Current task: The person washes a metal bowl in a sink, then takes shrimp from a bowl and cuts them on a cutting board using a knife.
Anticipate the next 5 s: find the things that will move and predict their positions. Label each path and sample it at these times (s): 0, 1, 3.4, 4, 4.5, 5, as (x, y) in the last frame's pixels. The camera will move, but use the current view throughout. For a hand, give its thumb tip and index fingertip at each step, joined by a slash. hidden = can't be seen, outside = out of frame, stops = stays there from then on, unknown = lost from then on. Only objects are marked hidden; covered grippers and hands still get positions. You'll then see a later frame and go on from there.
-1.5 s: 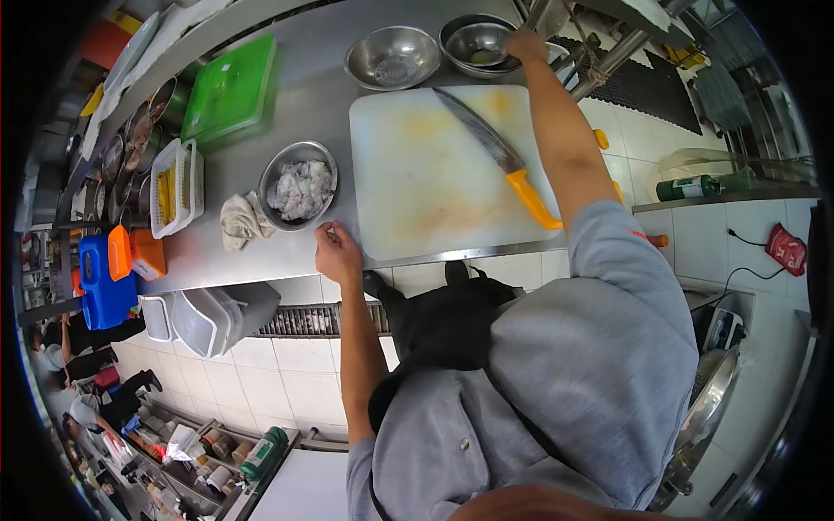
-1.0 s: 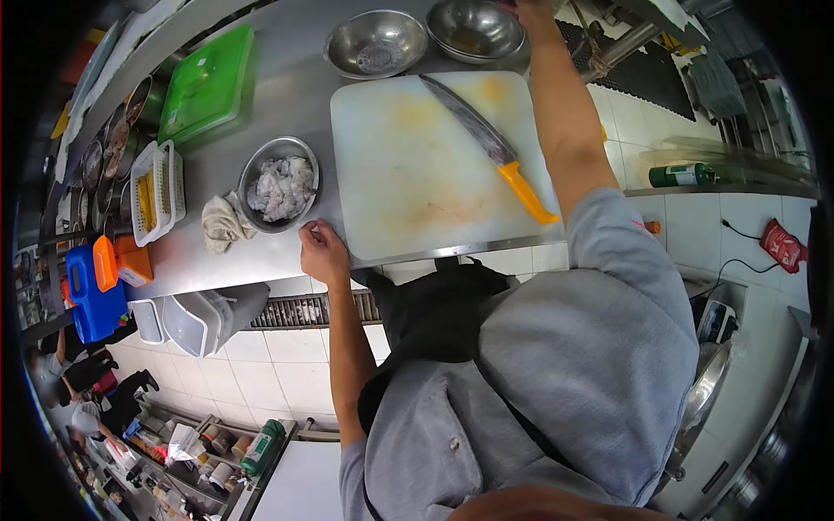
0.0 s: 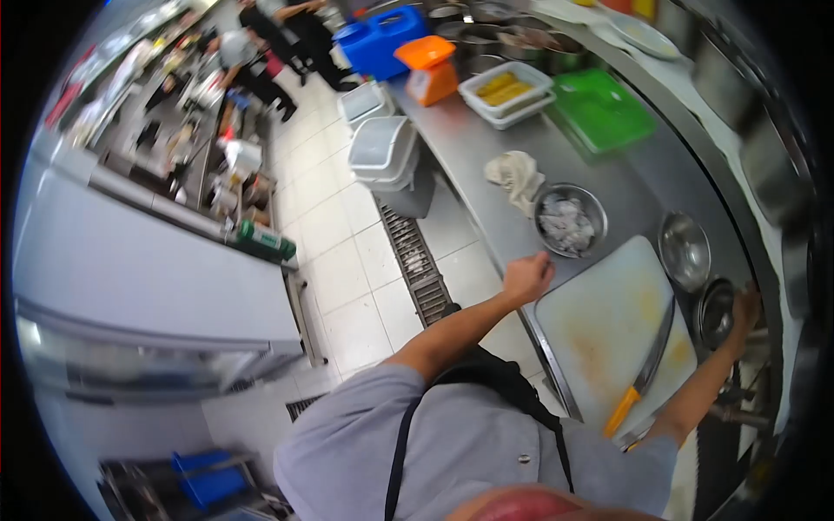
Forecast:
large knife with yellow handle: (646, 374) (646, 374) (646, 374) (646, 374) (651, 374) (637, 395)
left hand: (551, 267)/(545, 262) (423, 319)/(434, 315) unknown
right hand: (734, 296)/(741, 289) (483, 196)/(488, 180) (559, 370)/(563, 354) (604, 431)/(617, 425) (620, 407)/(643, 399) (619, 413)/(635, 407)

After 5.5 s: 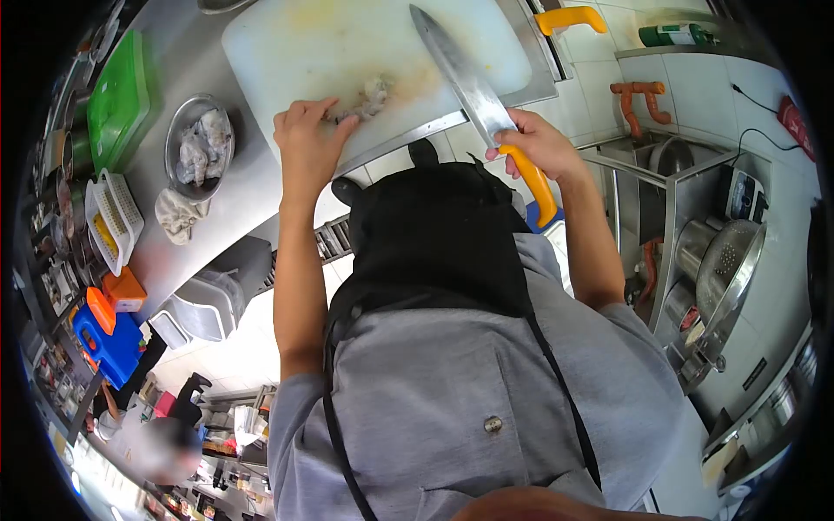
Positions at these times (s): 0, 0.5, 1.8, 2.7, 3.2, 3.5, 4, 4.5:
large knife with yellow handle: (493, 120) (471, 108) (250, 264) (479, 124) (494, 122) (488, 120) (483, 117) (440, 159)
off-white cloth rag: (180, 214) (174, 198) (235, 248) (196, 218) stops
raw shrimp: (365, 104) (355, 111) (355, 111) (355, 111) (367, 105) (352, 116) (343, 125) (353, 119)
left hand: (354, 123)/(338, 100) (176, 193)/(166, 192) (212, 272)/(206, 257) (256, 166)/(236, 157) (376, 120)/(362, 102) (353, 140)/(340, 123) (327, 156)/(316, 147) (353, 136)/(343, 123)
right hand: (496, 136)/(486, 129) (493, 131)/(476, 105) (286, 256)/(251, 276) (497, 137)/(502, 126) (517, 142)/(518, 131) (513, 140)/(515, 127) (507, 139)/(507, 122) (486, 180)/(487, 162)

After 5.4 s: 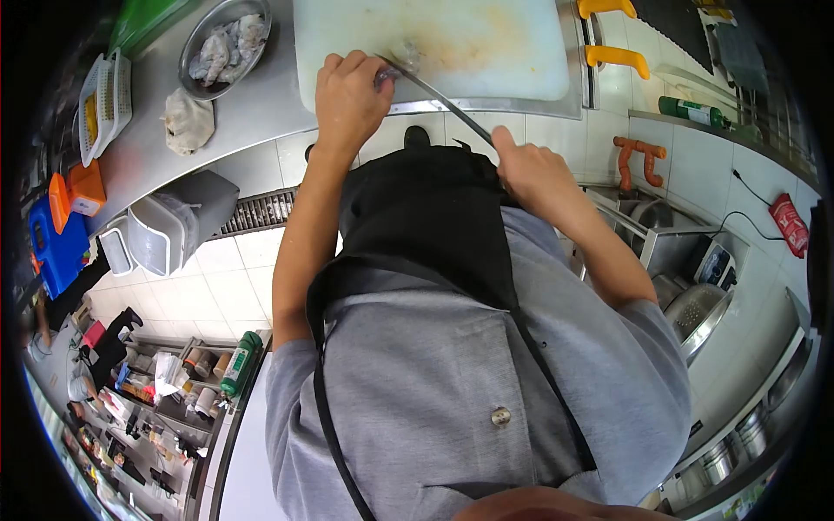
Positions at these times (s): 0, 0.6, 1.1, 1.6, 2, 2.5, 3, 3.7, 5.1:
large knife with yellow handle: (472, 125) (507, 119) (511, 116) (478, 116) (532, 105) (467, 113) (448, 121) (426, 113) (531, 81)
raw shrimp: (390, 70) (368, 94) (373, 67) (371, 78) (397, 65) (356, 85) (352, 91) (359, 90) (373, 34)
left hand: (385, 80)/(383, 67) (352, 78)/(374, 62) (373, 75)/(362, 65) (365, 89)/(355, 83) (386, 72)/(389, 57) (356, 97)/(345, 89) (354, 98)/(345, 92) (356, 90)/(355, 83) (366, 20)/(371, 11)
right hand: (502, 159)/(504, 143) (520, 151)/(528, 141) (518, 148)/(525, 140) (501, 156)/(506, 143) (535, 138)/(543, 129) (497, 153)/(501, 140) (490, 161)/(491, 147) (474, 150)/(472, 135) (516, 117)/(515, 117)

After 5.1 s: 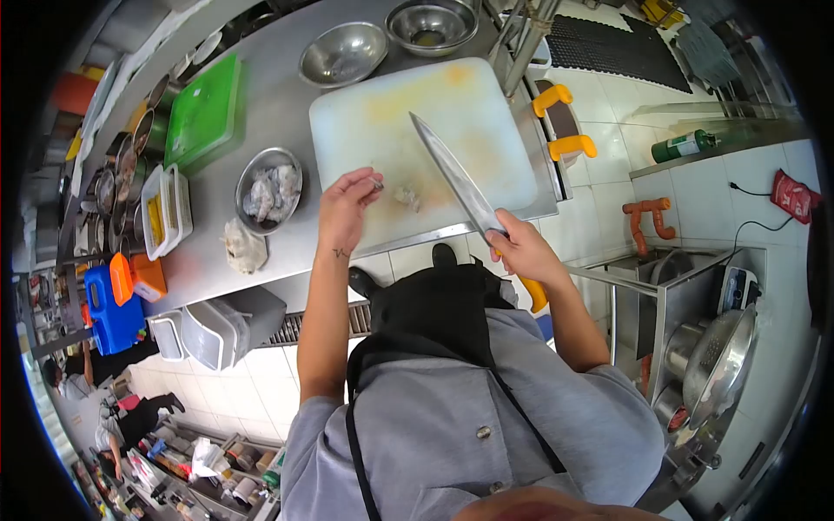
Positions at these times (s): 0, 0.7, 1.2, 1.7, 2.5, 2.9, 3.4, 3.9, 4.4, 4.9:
large knife with yellow handle: (480, 211) (506, 224) (494, 189) (436, 114) (446, 112) stops
small steel bowl: (430, 25) (434, 23) (404, 6) (242, 262) (390, 474) (486, 513) (591, 509) (686, 462) (690, 441) (689, 460)
raw shrimp: (377, 185) (354, 225) stops
left hand: (368, 178)/(371, 168) (409, 33)/(384, 29) outside/(358, 3) (237, 279)/(243, 283) (417, 472)/(425, 465) (499, 493)/(503, 482) (590, 485)/(590, 481) (568, 435)/(564, 442) (617, 474)/(610, 477) (611, 482)/(605, 484)
right hand: (488, 235)/(489, 234) (522, 258)/(529, 256) (522, 221)/(525, 208) (429, 145)/(418, 124) (374, 451)/(368, 448) (457, 495)/(455, 499) (575, 506)/(580, 505) (679, 468)/(680, 469) (684, 448)/(687, 446) (687, 458)/(691, 456)

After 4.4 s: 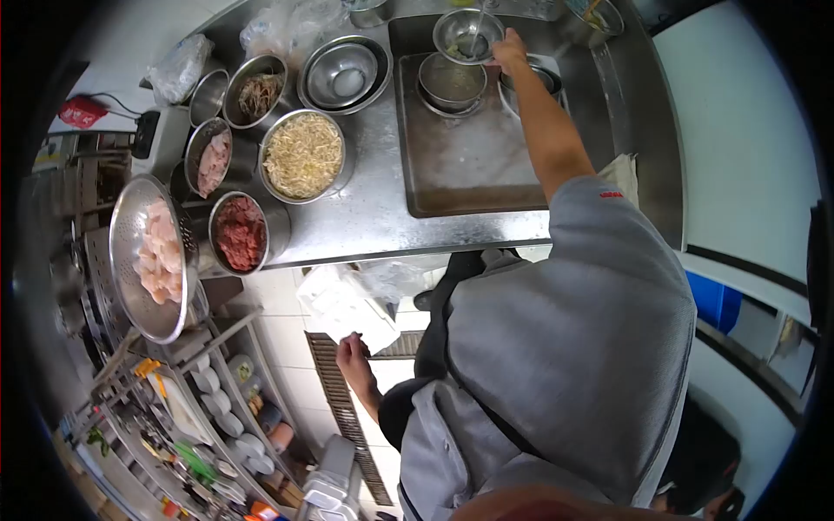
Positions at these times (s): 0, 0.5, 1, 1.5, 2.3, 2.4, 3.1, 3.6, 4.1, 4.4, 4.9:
small steel bowl: (468, 36) (515, 30) (453, 54) (483, 40) (465, 27) (467, 27) (297, 303) (275, 442) (222, 454) (183, 441) (191, 446)
left hand: (351, 334)/(362, 340) (378, 334)/(387, 340) (385, 333)/(395, 340) (389, 329)/(397, 337) (408, 370)/(415, 374) (415, 379)/(422, 384) (371, 469)/(371, 466) (295, 489)/(292, 487) (277, 482)/(278, 481) (222, 470)/(219, 473) (229, 470)/(226, 472)
right hand: (491, 44)/(497, 32) (513, 35)/(512, 22) (478, 51)/(480, 37) (509, 39)/(508, 26) (493, 34)/(492, 24) (495, 24)/(488, 12) (336, 269)/(310, 248) (266, 442)/(264, 441) (217, 453)/(215, 450) (182, 444)/(180, 440) (179, 423)/(177, 419)

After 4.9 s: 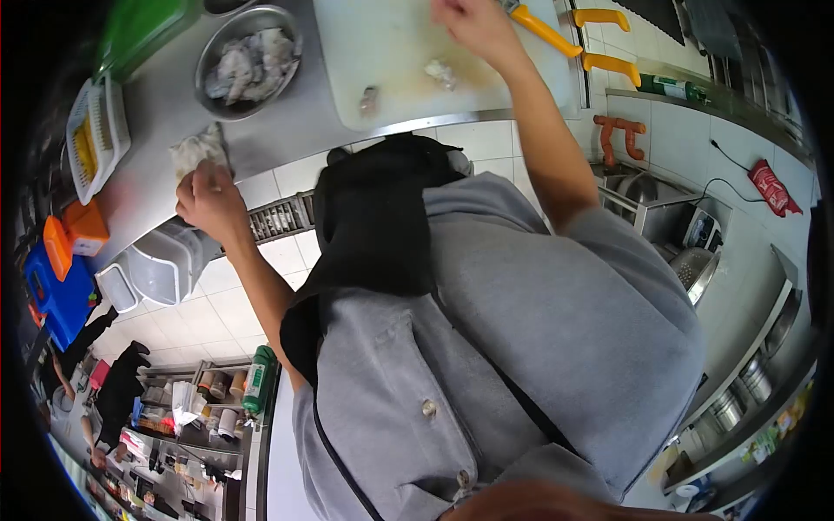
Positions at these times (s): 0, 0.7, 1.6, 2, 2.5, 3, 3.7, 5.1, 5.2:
large knife with yellow handle: (511, 8) (511, 8) (500, 2) (463, 75) (481, 100) (501, 124) (526, 86) (479, 113) (480, 112)
raw shrimp: (369, 100) (386, 49) outside stops
pale piece of shrimp: (442, 73) (416, 44) outside stops
raw shrimp: hidden hidden (248, 56) (332, 34) (405, 66) (405, 68) (394, 84) (378, 70) (378, 70)
left hand: (222, 166)/(208, 158) (396, 60)/(377, 45) (242, 63)/(233, 42) (324, 49)/(313, 14) (404, 69)/(403, 60) (404, 70)/(401, 65) (401, 37)/(395, 35) (378, 93)/(373, 76) (377, 92)/(374, 75)
right hand: (425, 14)/(428, 3) (418, 58)/(414, 41) (536, 38)/(539, 12) (512, 104)/(509, 78) (514, 126)/(520, 117) (533, 152)/(539, 145) (547, 119)/(552, 115) (528, 141)/(532, 131) (528, 140)/(531, 129)

